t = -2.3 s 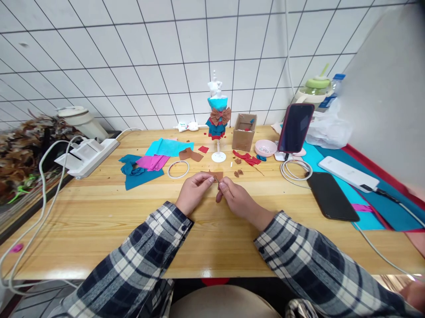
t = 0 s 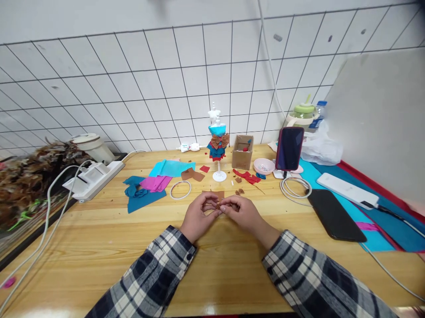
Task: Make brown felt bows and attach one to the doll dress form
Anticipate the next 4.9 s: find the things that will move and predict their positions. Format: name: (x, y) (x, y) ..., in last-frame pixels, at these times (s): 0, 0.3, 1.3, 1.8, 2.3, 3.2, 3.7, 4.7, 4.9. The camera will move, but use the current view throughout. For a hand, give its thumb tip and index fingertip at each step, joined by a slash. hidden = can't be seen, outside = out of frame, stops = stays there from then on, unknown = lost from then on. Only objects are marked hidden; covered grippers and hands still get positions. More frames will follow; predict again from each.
left hand: (223, 210)/(218, 199) (225, 212)/(220, 198) (223, 205)/(222, 207) (224, 205)/(223, 207) (219, 202)/(219, 203) (226, 205)/(225, 207) (225, 208)/(224, 210) (221, 205)/(221, 208) (222, 207)/(222, 211)
right hand: (222, 208)/(220, 206) (223, 208)/(223, 208) (225, 202)/(227, 202) (224, 202)/(227, 203) (224, 203)/(224, 205) (223, 203)/(224, 204) (227, 204)/(227, 206) (222, 206)/(223, 205) (224, 204)/(226, 206)

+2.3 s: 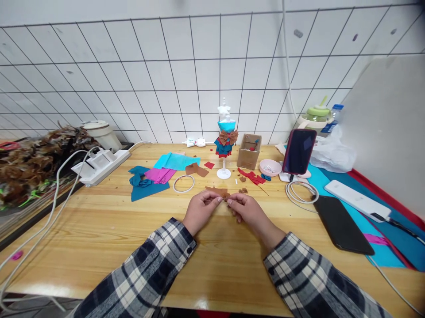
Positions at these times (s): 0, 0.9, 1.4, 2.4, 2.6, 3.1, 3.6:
left hand: (222, 199)/(221, 200) (229, 203)/(227, 205) (228, 205)/(226, 207) (224, 202)/(223, 205) stops
right hand: (227, 200)/(227, 202) (226, 200)/(227, 201) (230, 202)/(229, 203) (224, 203)/(225, 202) (227, 202)/(228, 203) (225, 206)/(227, 205) (229, 209)/(231, 208)

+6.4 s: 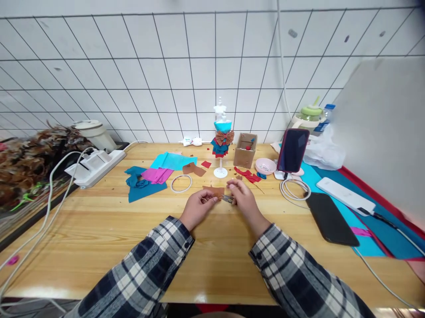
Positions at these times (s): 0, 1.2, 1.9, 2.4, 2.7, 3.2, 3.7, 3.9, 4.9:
left hand: (220, 199)/(217, 199) (221, 200)/(218, 199) (220, 199)/(216, 198) (218, 199)/(217, 192) (216, 196)/(214, 198) (218, 203)/(217, 204) (219, 208)/(219, 206) (219, 208)/(219, 207) (216, 201)/(216, 202)
right hand: (229, 185)/(226, 184) (219, 197)/(219, 196) (220, 195)/(220, 192) (218, 199)/(221, 190) (217, 199)/(220, 188) (224, 202)/(223, 191) (223, 205)/(223, 196) (222, 206)/(222, 197) (251, 185)/(252, 188)

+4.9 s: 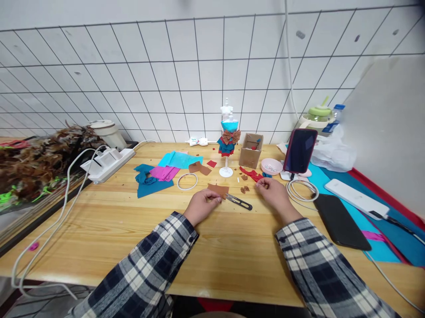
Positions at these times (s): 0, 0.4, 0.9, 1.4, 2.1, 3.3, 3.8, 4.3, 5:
right hand: (256, 184)/(257, 187) (224, 205)/(227, 206) (228, 202)/(228, 205) (227, 200)/(229, 203) (226, 201)/(225, 199) (226, 201)/(229, 200) (226, 200)/(230, 199) (226, 202)/(226, 198) (229, 197)/(230, 195)

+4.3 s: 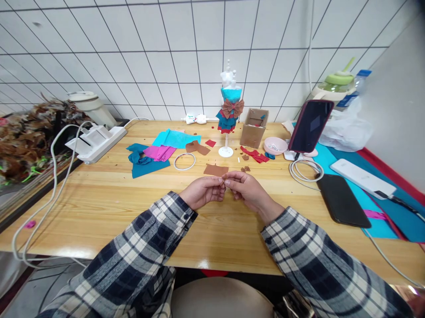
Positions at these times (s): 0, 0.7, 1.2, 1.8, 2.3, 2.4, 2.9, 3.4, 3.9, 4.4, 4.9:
right hand: (224, 182)/(223, 178) (227, 177)/(228, 175) (225, 178)/(224, 176) (226, 177)/(227, 176) (225, 177)/(227, 179) (225, 177)/(228, 180) (226, 180)/(226, 182) (257, 165)/(248, 159) (262, 163)/(258, 160) (246, 164)/(241, 162) (226, 177)/(228, 178)

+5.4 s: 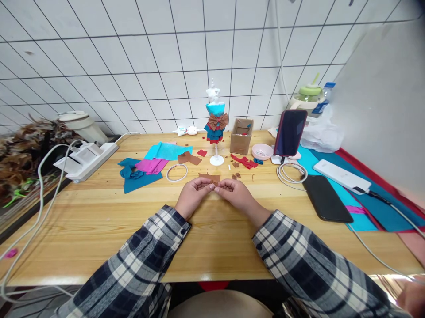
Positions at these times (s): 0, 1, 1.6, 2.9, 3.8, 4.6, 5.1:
black thread snips: hidden hidden hidden (225, 186) (229, 179) (235, 177) (232, 179)
brown felt rectangle: (210, 178) (210, 178) (210, 178) (210, 178) (210, 178) (216, 200) (214, 188)
small brown felt bow piece: (215, 185) (214, 186) (218, 188) (204, 178) (209, 178) (216, 179) hidden
left hand: (217, 186)/(213, 183) (218, 191)/(209, 181) (218, 190)/(215, 189) (207, 181)/(204, 181) (207, 181)/(207, 182) (217, 192)/(214, 191) (220, 192)/(217, 181)
right hand: (214, 189)/(217, 190) (217, 189)/(219, 188) (216, 191)/(219, 193) (231, 184)/(232, 182) (230, 182)/(230, 177) (228, 182)/(228, 176) (223, 187)/(224, 187)

